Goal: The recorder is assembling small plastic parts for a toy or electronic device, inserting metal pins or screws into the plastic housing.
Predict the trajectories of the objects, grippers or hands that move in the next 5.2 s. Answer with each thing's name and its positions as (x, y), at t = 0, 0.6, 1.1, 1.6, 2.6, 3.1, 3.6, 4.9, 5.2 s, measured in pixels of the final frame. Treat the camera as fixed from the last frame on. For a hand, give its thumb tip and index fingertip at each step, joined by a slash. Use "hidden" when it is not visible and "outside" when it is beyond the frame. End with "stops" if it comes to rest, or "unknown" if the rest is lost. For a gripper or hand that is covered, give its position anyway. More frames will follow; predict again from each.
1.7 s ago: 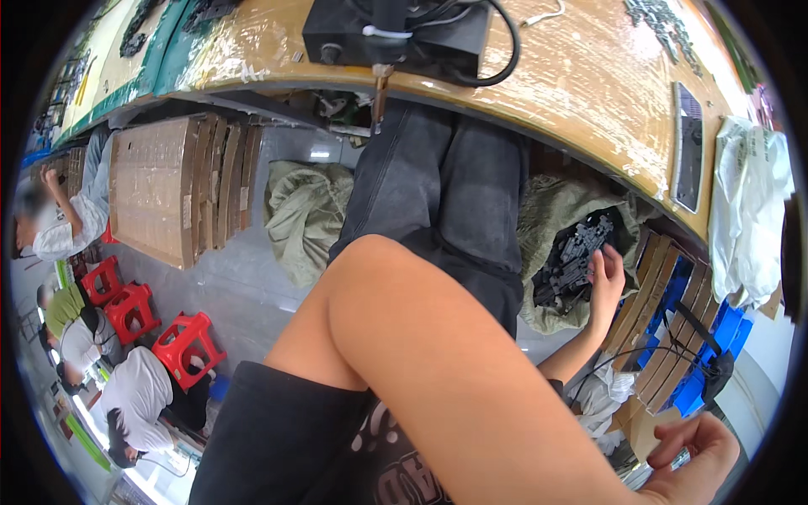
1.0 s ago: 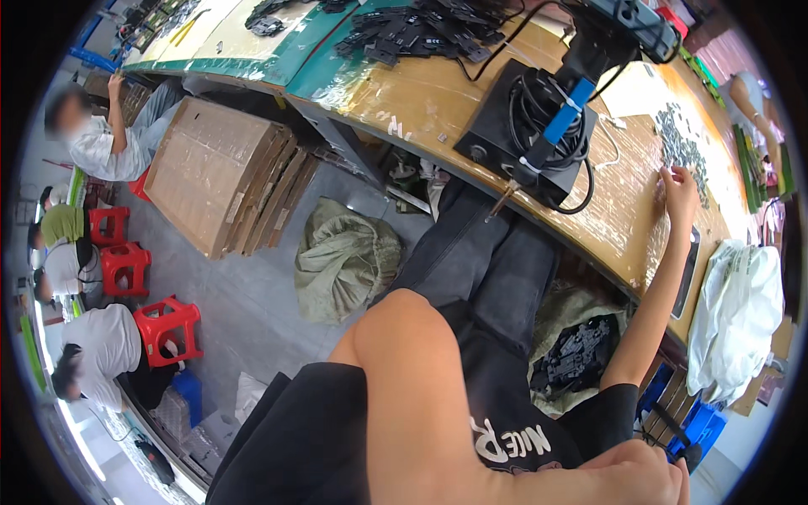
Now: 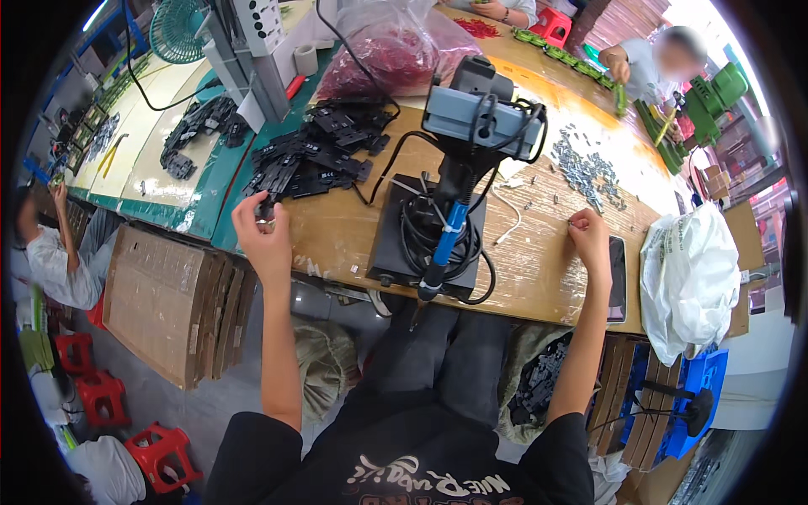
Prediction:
black plastic toy car chassis: (276, 184) (238, 168) (270, 309) (407, 390) (427, 397) (461, 380) (461, 384) (405, 372) (406, 373)
small silver metal insert: hidden hidden hidden (510, 335) (464, 379) (485, 366) (484, 367) (410, 324) (412, 325)
left hand: (276, 207)/(262, 195) (234, 189)/(227, 156) (219, 344)/(231, 323) (366, 403)/(361, 391) (386, 406)/(394, 407) (419, 394)/(427, 398) (416, 402)/(425, 407) (411, 355)/(406, 338) (414, 357)/(411, 340)
right hand: (572, 228)/(573, 221) (555, 254)/(554, 244) (551, 253)/(554, 240) (517, 337)/(520, 326) (470, 386)/(481, 369) (489, 372)/(501, 354) (490, 370)/(492, 355) (423, 388)/(423, 364) (426, 391)/(426, 364)

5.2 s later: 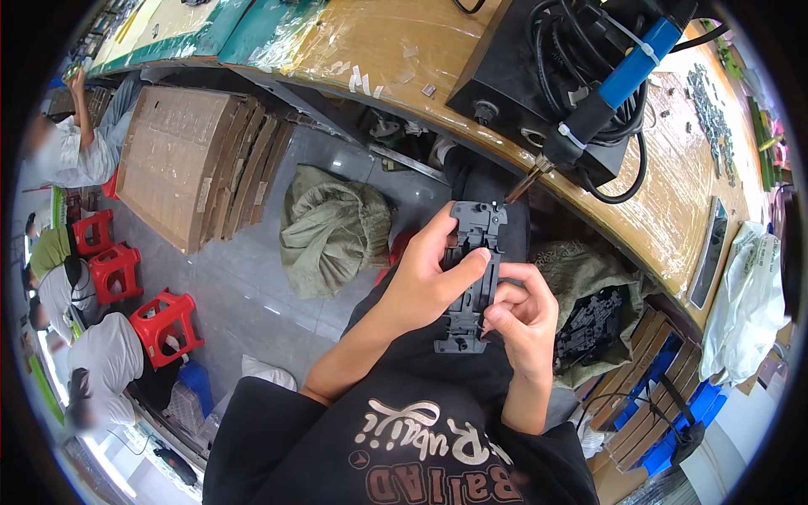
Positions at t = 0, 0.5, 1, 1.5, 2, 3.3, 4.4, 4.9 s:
black plastic toy car chassis: (471, 276) (469, 270) (470, 271) (469, 264) (464, 271) (475, 299) hidden hidden
small silver metal insert: (494, 205) (493, 200) (493, 197) (490, 192) (489, 199) (494, 248) hidden hidden
left hand: (486, 254)/(487, 226) (485, 249)/(486, 222) (482, 248)/(487, 213) (480, 242)/(481, 213) (474, 245)/(478, 219) (486, 287)/(488, 255) (321, 36)/(297, 8) (337, 15)/outside
right hand: (486, 308)/(495, 268) (481, 311)/(494, 262) (480, 316)/(496, 261) (478, 307)/(491, 257) (476, 305)/(483, 261) (484, 326)/(494, 295) (678, 139)/(689, 134) (680, 138)/(688, 140)

